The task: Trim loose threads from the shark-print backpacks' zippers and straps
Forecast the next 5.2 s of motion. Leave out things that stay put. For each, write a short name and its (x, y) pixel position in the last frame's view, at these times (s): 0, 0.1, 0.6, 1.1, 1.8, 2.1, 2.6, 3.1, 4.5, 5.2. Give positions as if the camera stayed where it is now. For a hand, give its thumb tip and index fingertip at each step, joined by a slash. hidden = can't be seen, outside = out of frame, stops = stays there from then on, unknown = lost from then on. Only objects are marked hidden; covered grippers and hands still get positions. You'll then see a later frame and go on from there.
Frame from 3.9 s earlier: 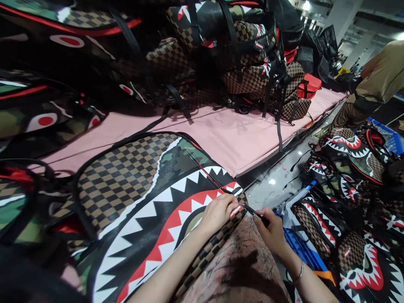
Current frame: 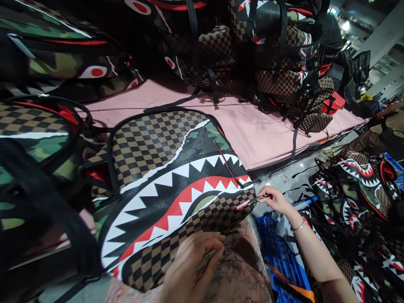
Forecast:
checkered camo shark-print backpack: (175, 195) (174, 197) (168, 195) (167, 196) (160, 196) (158, 197) (157, 198) stops
small thread snips with red cloth: (261, 198) (259, 198) (249, 202) (259, 197) (246, 211) (243, 213) (257, 206) (257, 204) (245, 208) (244, 208)
left hand: (219, 254)/(219, 250) (218, 254)/(218, 251) (214, 259)/(215, 256) (202, 241)/(220, 220) (186, 255)/(207, 231) (184, 255)/(207, 231) (190, 257)/(206, 235) (187, 258)/(206, 236) stops
right hand: (258, 201)/(257, 198) (256, 202)/(255, 198) (249, 204)/(248, 202) (257, 199)/(256, 196) (242, 214)/(240, 213) (238, 217)/(239, 216) (255, 209)/(256, 209) (253, 208)/(256, 208) (240, 215)/(243, 213) (238, 215)/(240, 213)

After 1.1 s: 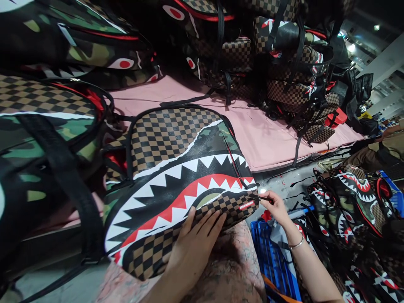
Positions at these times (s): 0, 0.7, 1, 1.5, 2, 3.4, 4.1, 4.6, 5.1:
checkered camo shark-print backpack: (180, 187) (174, 186) (172, 187) (171, 187) (170, 188) (168, 187) (170, 188) (171, 184) (185, 181)
small thread snips with red cloth: (263, 199) (250, 210) (247, 212) (261, 207) (260, 206) (249, 208) (248, 207) (253, 197) (244, 155)
left hand: (208, 234)/(226, 216) (191, 246)/(213, 225) (190, 246)/(213, 225) (196, 248)/(212, 228) (194, 248)/(212, 229) (193, 248)/(213, 229) (193, 248)/(214, 229) (190, 242)/(209, 227) (218, 156)/(224, 157)
right hand: (261, 200)/(259, 198) (246, 213)/(245, 212) (243, 215)/(243, 215) (259, 210)/(259, 210) (257, 209)/(259, 209) (244, 214)/(246, 213) (242, 213)/(243, 212) (251, 199)/(250, 197) (244, 156)/(242, 156)

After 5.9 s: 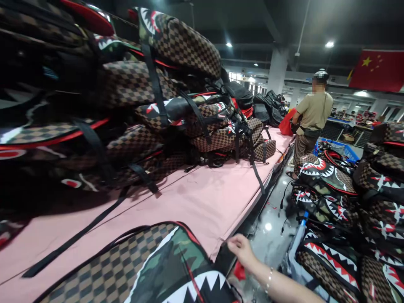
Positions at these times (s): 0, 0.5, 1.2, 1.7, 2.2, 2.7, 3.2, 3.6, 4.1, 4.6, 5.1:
small thread snips with red cloth: (227, 242) (268, 256) (254, 277) outside outside outside outside outside outside outside outside
right hand: (226, 244)/(229, 246) (270, 256)/(269, 261) (254, 276)/(253, 273) outside outside outside outside outside outside outside outside

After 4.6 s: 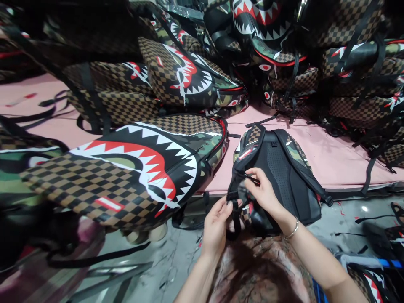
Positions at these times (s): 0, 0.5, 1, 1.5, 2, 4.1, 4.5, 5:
small thread snips with red cloth: (251, 178) (250, 195) (251, 194) (251, 196) (249, 197) (257, 196) (254, 230) (253, 228)
left hand: (233, 204)/(233, 196) (234, 203)/(237, 197) (236, 204)/(239, 198) stops
right hand: (244, 184)/(245, 178) (253, 198)/(251, 195) (252, 197)/(251, 194) (254, 197)/(253, 195) (250, 199)/(248, 196) (252, 199)/(255, 193) (252, 234)/(250, 226) (250, 232)/(249, 227)

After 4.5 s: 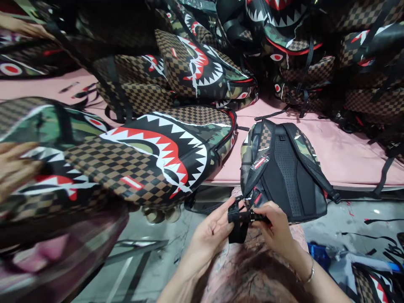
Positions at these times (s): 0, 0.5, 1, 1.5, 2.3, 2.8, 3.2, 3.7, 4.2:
checkered camo shark-print backpack: (282, 171) (284, 171) (284, 171) (283, 171) (285, 171) (281, 174) (276, 178) (274, 178) (272, 176)
small thread snips with red cloth: (258, 217) (257, 215) (265, 207) (252, 212) (269, 197) (278, 178) (279, 181) (281, 186) (274, 180)
left hand: (236, 223)/(236, 198) (238, 224)/(237, 198) (232, 219)/(235, 207) (238, 222)/(234, 238) (186, 222)/(204, 239) (265, 164)/(258, 157) (260, 181)/(261, 177) stops
right hand: (256, 221)/(254, 213) (254, 218)/(253, 214) (264, 211)/(262, 206) (257, 214)/(253, 210) (268, 201)/(267, 199) (279, 179)/(278, 179) (280, 185)/(279, 187) (278, 187)/(278, 187) (272, 183)/(272, 182)

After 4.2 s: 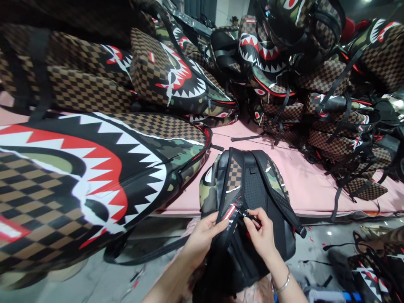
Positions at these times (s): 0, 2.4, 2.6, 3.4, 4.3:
checkered camo shark-print backpack: (248, 212) hidden (233, 218) (230, 221) (230, 219)
small thread snips with red cloth: (249, 215) (236, 189) (236, 187) (232, 183) (231, 194)
right hand: (246, 220)/(246, 218) (233, 195)/(234, 193) (234, 194)/(235, 191) (229, 190)/(227, 185) (230, 197)/(228, 194)

